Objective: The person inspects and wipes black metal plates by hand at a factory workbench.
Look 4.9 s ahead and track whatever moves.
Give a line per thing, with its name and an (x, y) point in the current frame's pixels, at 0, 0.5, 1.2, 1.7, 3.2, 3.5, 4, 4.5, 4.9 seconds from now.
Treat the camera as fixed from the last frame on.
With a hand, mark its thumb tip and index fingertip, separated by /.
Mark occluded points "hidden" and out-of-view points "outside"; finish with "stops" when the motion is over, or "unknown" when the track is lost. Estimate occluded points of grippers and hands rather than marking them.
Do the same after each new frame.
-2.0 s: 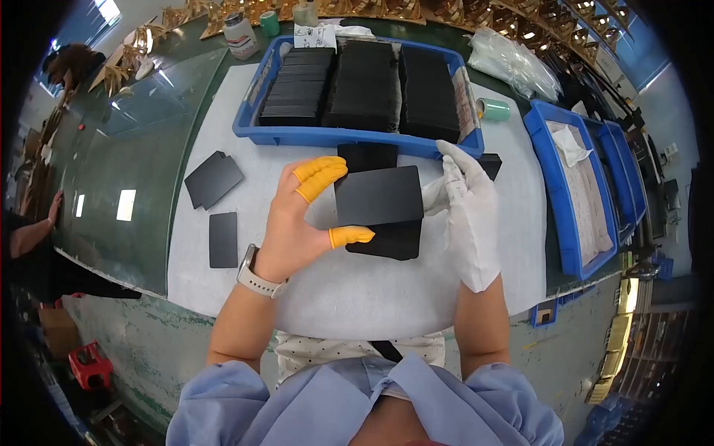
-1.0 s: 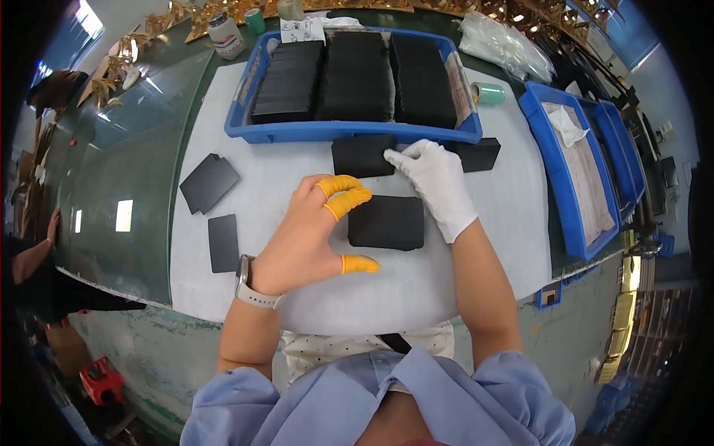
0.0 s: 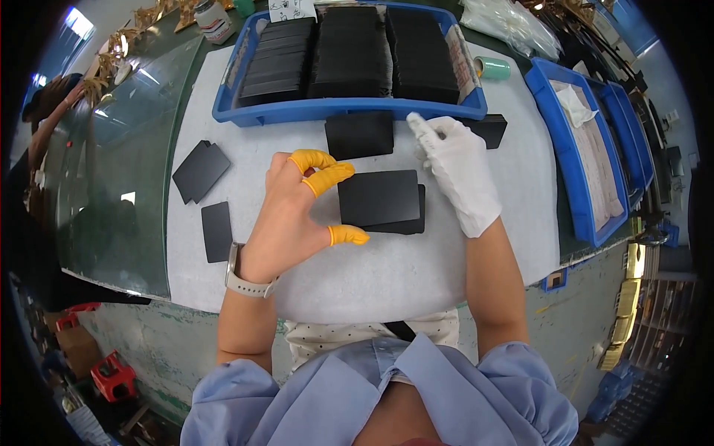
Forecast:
black metal plate: (378, 197) (375, 176) (380, 167) (397, 212) (382, 174) (380, 175) (389, 206) (389, 180) (399, 124)
left hand: (347, 233)/(337, 167) (355, 221)/(328, 154) (384, 220)/(349, 146) (371, 258)/(339, 133) (387, 226)/(354, 139) (385, 228)/(356, 144) (365, 243)/(370, 166) (352, 221)/(340, 149) (346, 198)/(322, 133)
right hand: (407, 112)/(411, 132) (439, 126)/(461, 86) (336, 211)/(336, 192) (425, 139)/(436, 102) (337, 213)/(347, 187) (336, 212)/(343, 183) (398, 152)/(391, 134) (441, 120)/(437, 119) (411, 132)/(417, 140)

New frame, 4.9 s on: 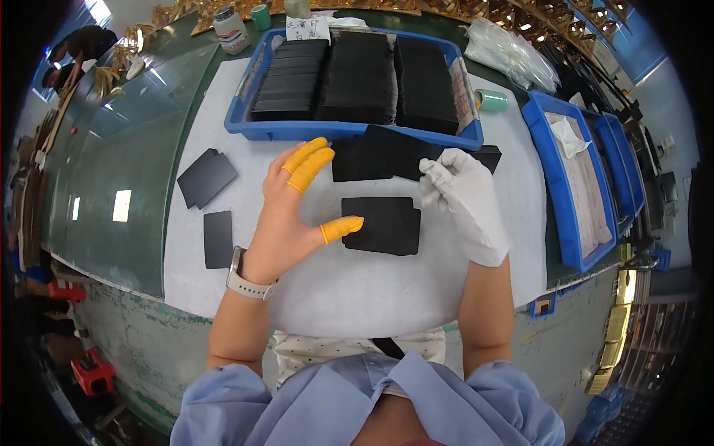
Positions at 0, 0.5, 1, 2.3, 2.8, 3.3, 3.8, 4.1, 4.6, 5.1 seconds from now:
black metal plate: (402, 153) (359, 158) (356, 150) stops
black metal plate: (380, 224) (380, 224) (380, 224) (372, 224) (367, 223) (365, 183) (387, 211) (394, 216) (383, 188) (374, 206)
left hand: (347, 219)/(329, 156) (346, 161)/(313, 131) (351, 161)/(325, 140) (348, 243)/(344, 179) (341, 254)/(340, 194) (347, 221)/(323, 170) (359, 243)/(351, 187) (361, 246)/(349, 166) (356, 239)/(301, 137) (379, 253)/(350, 164)
right hand: (410, 160)/(416, 168) (394, 155)/(409, 157) (392, 147)/(396, 137) (427, 128)/(419, 140) (429, 136)/(419, 144) (358, 223)/(335, 199) (430, 139)/(441, 125) (412, 155)/(421, 135) (408, 195)/(393, 147) (336, 234)/(339, 213)

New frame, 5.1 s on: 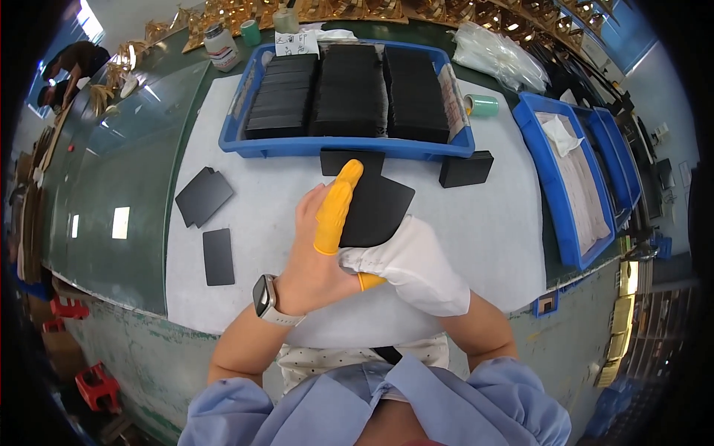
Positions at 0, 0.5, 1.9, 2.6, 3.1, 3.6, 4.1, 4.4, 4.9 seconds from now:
black metal plate: (371, 216) (375, 231) (410, 272) (379, 207) (368, 198) (352, 160) stops
black metal plate: (382, 246) (382, 246) (382, 246) (382, 246) (382, 246) (382, 246) (380, 234) (382, 232) (385, 228)
left hand: (378, 262)/(346, 176) (371, 273)/(352, 177) (365, 280)/(364, 211) (347, 243)/(332, 180) (340, 234)/(320, 173) (362, 269)/(361, 204) (352, 257)/(348, 202) (357, 257)/(349, 201) (363, 254)/(358, 202)
right hand: (335, 245)/(338, 225) (367, 211)/(383, 155) (386, 249)/(365, 182) (408, 166)/(403, 151) (397, 170)/(399, 153) (367, 168)/(380, 167) (381, 150)/(391, 162) stops

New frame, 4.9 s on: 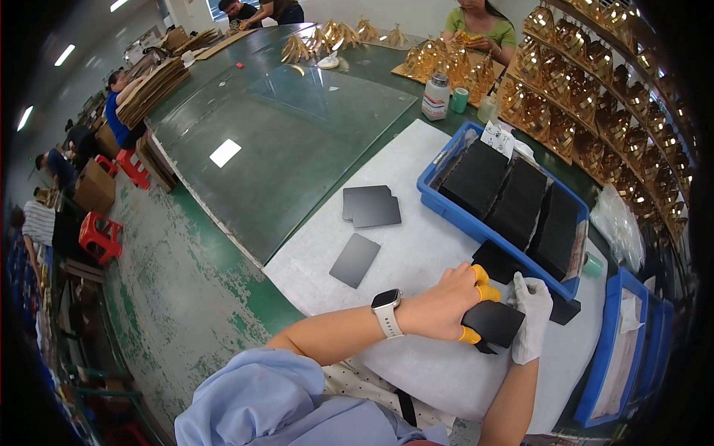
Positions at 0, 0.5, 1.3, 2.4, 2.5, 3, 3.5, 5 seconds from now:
black metal plate: (493, 322) (495, 318) (492, 296) (503, 306) (504, 305) (492, 333) (498, 321) (496, 266)
left hand: (468, 332)/(488, 295) (471, 327)/(493, 285) (469, 312)/(482, 251) (478, 336)/(506, 276) (478, 334)/(509, 272) (458, 349)/(508, 275) (461, 333)/(495, 283) (456, 336)/(479, 297)
right hand: (514, 270)/(512, 279) (517, 274)/(515, 282) (556, 290)/(546, 267) (475, 311)/(475, 299) (479, 309)/(480, 296) (531, 294)/(535, 279) (532, 293)/(529, 280) (516, 269)/(520, 280)

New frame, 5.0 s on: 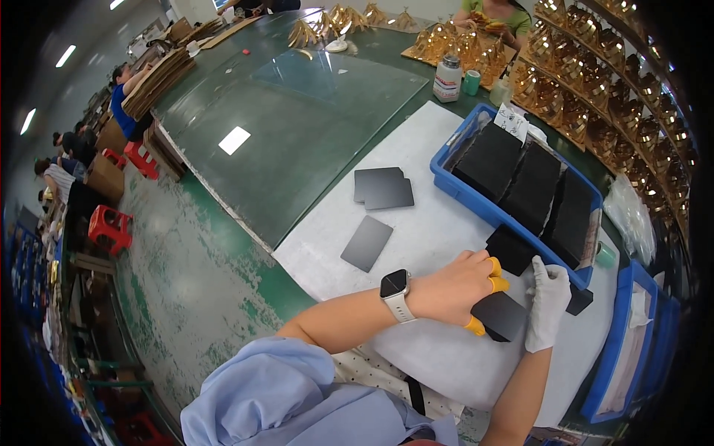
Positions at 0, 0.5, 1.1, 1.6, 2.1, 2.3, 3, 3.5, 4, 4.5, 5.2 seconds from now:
black metal plate: (498, 314) (496, 309) (498, 309) (501, 318) (499, 300) (498, 305) (523, 278) (517, 295) (512, 308) (521, 294) (536, 297)
left hand: (470, 323)/(494, 284) (471, 324)/(490, 280) (476, 322)/(492, 283) (475, 329)/(499, 287) (480, 315)/(497, 272) (479, 322)/(498, 278) (485, 302)/(500, 232) (487, 314)/(513, 247) (487, 324)/(519, 256) (492, 311)/(510, 235) (504, 322)/(528, 278)
right hand: (531, 256)/(535, 267) (536, 258)/(533, 270) (536, 258)/(532, 270) (543, 265)/(538, 277) (495, 292)/(540, 246) (562, 278)/(571, 264) (541, 275)/(549, 262) (514, 287)/(529, 271) (531, 279)/(530, 269) (577, 293)/(590, 279) (491, 299)/(513, 279)

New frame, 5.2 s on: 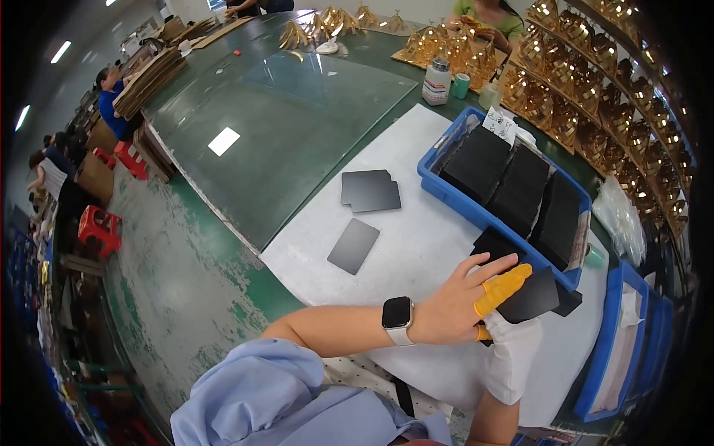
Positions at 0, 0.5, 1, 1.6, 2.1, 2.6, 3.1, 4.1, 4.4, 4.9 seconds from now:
black metal plate: (524, 299) (523, 298) (508, 312) (517, 314) (522, 290) (503, 302) (501, 306) (497, 296) (496, 313) (503, 268)
left hand: (492, 324)/(516, 280) (491, 328)/(518, 274) (484, 335)/(519, 278) (481, 332)/(509, 282) (478, 322)/(486, 282) (482, 318)/(495, 272) (480, 319)/(495, 276) (482, 326)/(500, 273) (467, 335)/(499, 280) (467, 294)/(481, 247)
right hand: (478, 301)/(501, 281) (481, 303)/(502, 281) (540, 288)/(550, 272) (561, 293)/(562, 280) (535, 284)/(549, 272) (546, 282)/(552, 269) (519, 288)/(537, 270) (476, 297)/(494, 268) (550, 275)/(549, 267) (510, 276)/(510, 285)

